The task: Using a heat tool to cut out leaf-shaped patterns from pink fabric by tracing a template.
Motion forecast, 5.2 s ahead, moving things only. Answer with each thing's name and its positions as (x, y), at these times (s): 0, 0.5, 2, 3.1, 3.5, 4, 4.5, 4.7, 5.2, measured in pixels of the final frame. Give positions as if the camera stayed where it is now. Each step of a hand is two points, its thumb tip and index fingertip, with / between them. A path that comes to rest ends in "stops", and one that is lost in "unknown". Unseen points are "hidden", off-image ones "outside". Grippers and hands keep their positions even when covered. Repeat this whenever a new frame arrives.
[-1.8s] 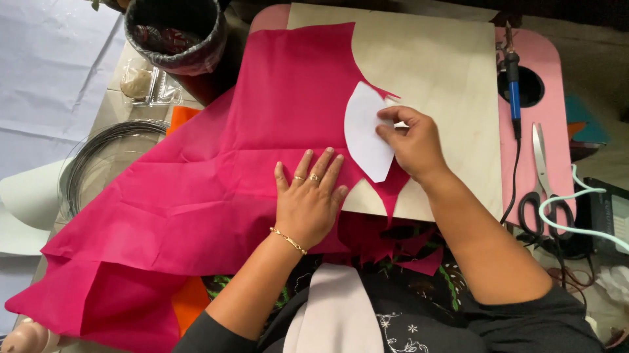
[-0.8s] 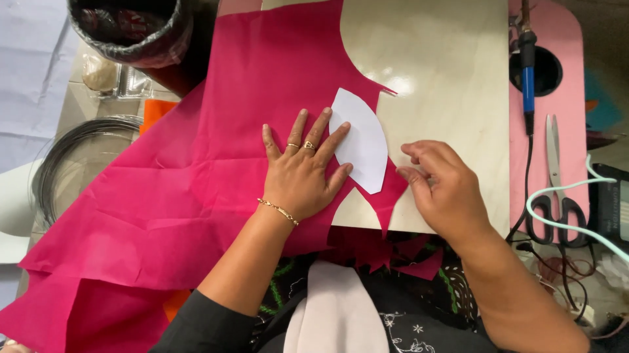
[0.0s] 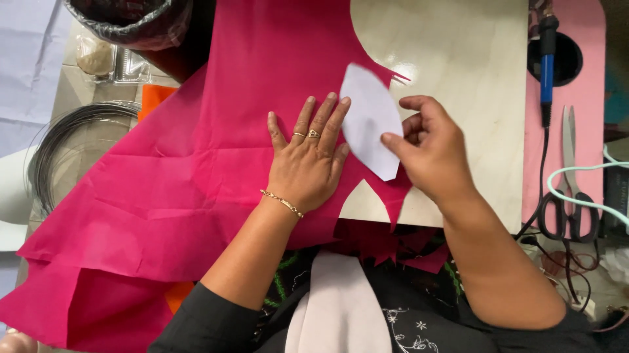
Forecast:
left hand: (345, 149)/(346, 103) (345, 145)/(337, 111) (367, 149)/(356, 97) stops
right hand: (389, 137)/(405, 102) (352, 159)/(359, 140) (408, 176)/(411, 156) (406, 175)/(411, 155) (416, 175)/(396, 152) (413, 173)/(386, 159) stops

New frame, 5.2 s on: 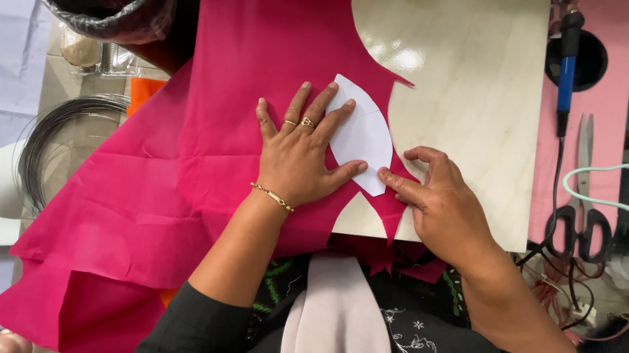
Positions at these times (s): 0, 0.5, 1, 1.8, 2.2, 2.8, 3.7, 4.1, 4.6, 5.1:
blue and black soldering iron: (568, 64) (568, 64) (568, 64) (568, 64) (568, 64) (568, 64) (568, 64) (571, 64) (565, 54) (569, 102)
left hand: (365, 165)/(349, 104) (365, 164)/(351, 103) (365, 166)/(363, 114) (365, 167)/(362, 115) (366, 169)/(361, 116) (364, 167)/(361, 116) (365, 181)/(360, 119) (368, 181)/(352, 127) (368, 182)/(353, 130) (368, 183)/(350, 122)
right hand: (412, 190)/(382, 174) (410, 188)/(381, 173) (408, 189)/(380, 173) (407, 189)/(381, 171) (411, 188)/(385, 166) (411, 191)/(391, 162) (397, 195)/(396, 164) (581, 95)/(577, 99) (558, 76)/(572, 71) (575, 120)/(564, 101)

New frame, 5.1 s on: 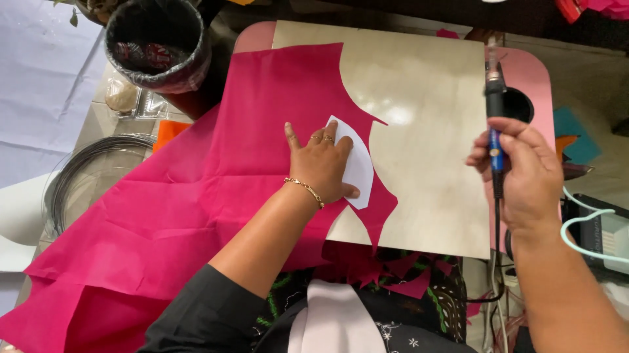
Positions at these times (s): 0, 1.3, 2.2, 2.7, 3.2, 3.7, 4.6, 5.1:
blue and black soldering iron: (495, 127) (396, 116) (392, 115) (389, 109) (399, 114) (397, 114) (407, 113) (411, 118)
left hand: (357, 197)/(342, 149) (358, 204)/(339, 130) stops
right hand: (502, 140)/(492, 127) (380, 121)/(390, 122) (375, 123)/(387, 121) (371, 119)/(379, 113) (380, 126)/(388, 119) (375, 124)/(384, 116) (386, 124)/(393, 118) (391, 128)/(398, 122)

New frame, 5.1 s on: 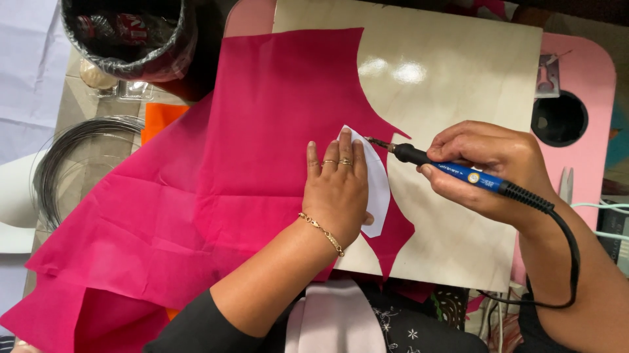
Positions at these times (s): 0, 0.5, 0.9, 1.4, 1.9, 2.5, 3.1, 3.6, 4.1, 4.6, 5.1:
blue and black soldering iron: (449, 169) (453, 172) (457, 174) (457, 178) (462, 189) (465, 198) (466, 207) (465, 220) (463, 228) (462, 235) (462, 241)
left hand: (367, 220)/(356, 142) (367, 220)/(357, 141) (366, 219)/(360, 141) (366, 219)/(361, 142) (365, 220)/(367, 151) (367, 220)/(367, 149) (369, 220)/(374, 160) (369, 220)/(374, 160) (368, 218)/(374, 157) (368, 218)/(378, 166) (368, 218)/(379, 169)
right hand: (421, 172)/(431, 165) (427, 175)/(435, 169) (430, 176)/(440, 176) (431, 180)/(440, 180) (435, 189)/(444, 187) (436, 197)/(447, 195) (436, 203)/(447, 199) (437, 212)/(448, 210) (435, 218)/(448, 220) (435, 223)/(448, 229) (435, 230)/(450, 237)

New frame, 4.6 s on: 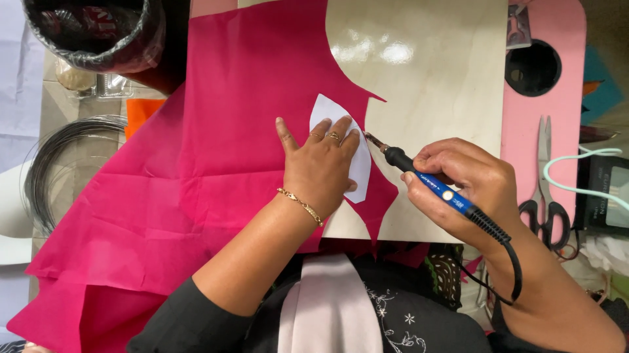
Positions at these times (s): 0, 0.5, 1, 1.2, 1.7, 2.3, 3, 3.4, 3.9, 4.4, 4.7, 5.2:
blue and black soldering iron: (432, 182) (433, 189) (431, 194) (432, 196) (433, 202) (441, 226) (426, 227) (424, 227) (421, 228) (417, 228) (414, 227) (413, 232)
left hand: (351, 186)/(355, 133) (351, 186)/(356, 136) (352, 186)/(355, 136) (351, 185)/(355, 135) (351, 186)/(358, 145) (350, 186)/(358, 149) (350, 185)/(360, 147) (351, 186)/(360, 148) (349, 186)/(360, 152) (349, 185)/(359, 158) stops
right hand: (407, 174)/(419, 179) (407, 181)/(421, 186) (406, 186)/(420, 190) (407, 187)/(422, 190) (407, 192)/(421, 197) (416, 208)/(433, 220) (406, 209)/(420, 217) (402, 209)/(415, 216) (400, 209)/(411, 217) (396, 210)/(410, 218) (394, 211)/(407, 218) (394, 214)/(407, 224)

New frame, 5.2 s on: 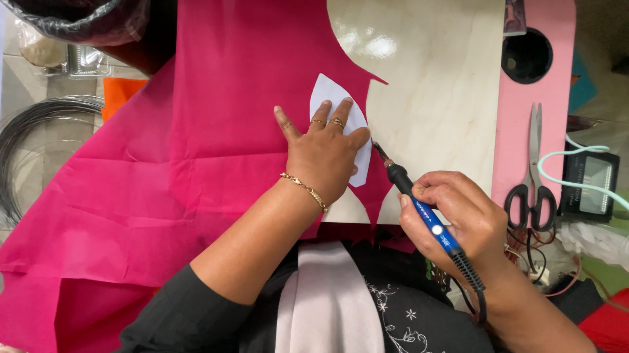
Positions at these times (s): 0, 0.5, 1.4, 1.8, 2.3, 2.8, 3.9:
blue and black soldering iron: (425, 211) (422, 216) (417, 229) (417, 233) (413, 242) (411, 247) (405, 260)
right hand: (405, 193)/(419, 203) (403, 198)/(415, 205) (399, 211)/(413, 221) (399, 214)/(411, 225) (395, 223)/(407, 232) (392, 227)/(405, 236) (387, 240)/(400, 250)

